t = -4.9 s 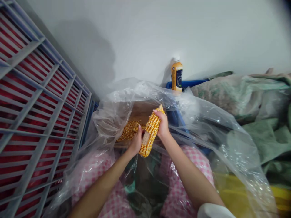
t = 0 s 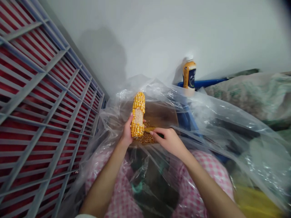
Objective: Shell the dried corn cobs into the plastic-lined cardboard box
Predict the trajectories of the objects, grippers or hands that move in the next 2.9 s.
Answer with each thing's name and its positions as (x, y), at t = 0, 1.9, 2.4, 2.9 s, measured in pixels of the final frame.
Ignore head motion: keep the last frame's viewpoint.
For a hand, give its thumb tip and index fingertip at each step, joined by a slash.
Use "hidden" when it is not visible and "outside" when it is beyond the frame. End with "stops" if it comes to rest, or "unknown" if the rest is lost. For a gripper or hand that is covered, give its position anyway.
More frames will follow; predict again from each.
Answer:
partly shelled yellow corn cob: (138, 115) hidden (137, 124) (138, 121)
right hand: (151, 133)/(154, 141) (148, 132)/(149, 140) (148, 132)/(146, 138) (152, 132)/(158, 139)

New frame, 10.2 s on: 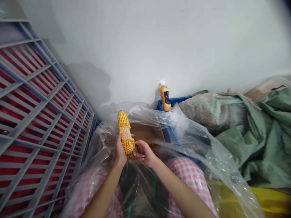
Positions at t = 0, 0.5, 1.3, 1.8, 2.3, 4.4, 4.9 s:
left hand: (122, 132)/(128, 132) (126, 133)/(127, 134) (123, 132)/(128, 132) (126, 133)/(127, 135) (124, 132)/(129, 133) (139, 136)/(145, 144) (145, 155)/(147, 143)

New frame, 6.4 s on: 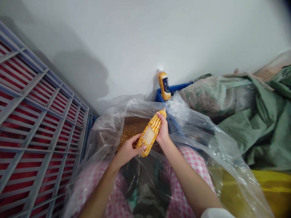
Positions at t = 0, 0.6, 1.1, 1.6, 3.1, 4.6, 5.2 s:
left hand: (146, 146)/(145, 134) (147, 141)/(144, 134) (148, 145)/(146, 134) (144, 138)/(145, 132) (146, 140)/(142, 136) (136, 132)/(138, 139) (143, 137)/(140, 131)

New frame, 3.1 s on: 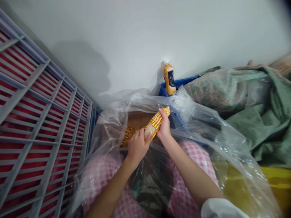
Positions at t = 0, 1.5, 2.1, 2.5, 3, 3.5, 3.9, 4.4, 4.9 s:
partly shelled yellow corn cob: (155, 124) (153, 131) (155, 125) (155, 124) (152, 129) (151, 126) (149, 129) (149, 133) (148, 133)
left hand: (150, 134)/(145, 130) (140, 126)/(142, 133) (148, 131)/(144, 125) (147, 130)/(145, 133) (133, 122)/(135, 121) (141, 127)/(147, 132) (139, 125)/(145, 135) (143, 125)/(146, 138) (134, 120)/(139, 123)
right hand: (159, 110)/(159, 113) (159, 113)/(160, 115) (162, 111)/(161, 113) (158, 112)/(159, 114) (159, 112)/(160, 115) (151, 112)/(153, 115) (147, 116)/(151, 119) (150, 118)/(153, 120) (150, 117)/(152, 119)

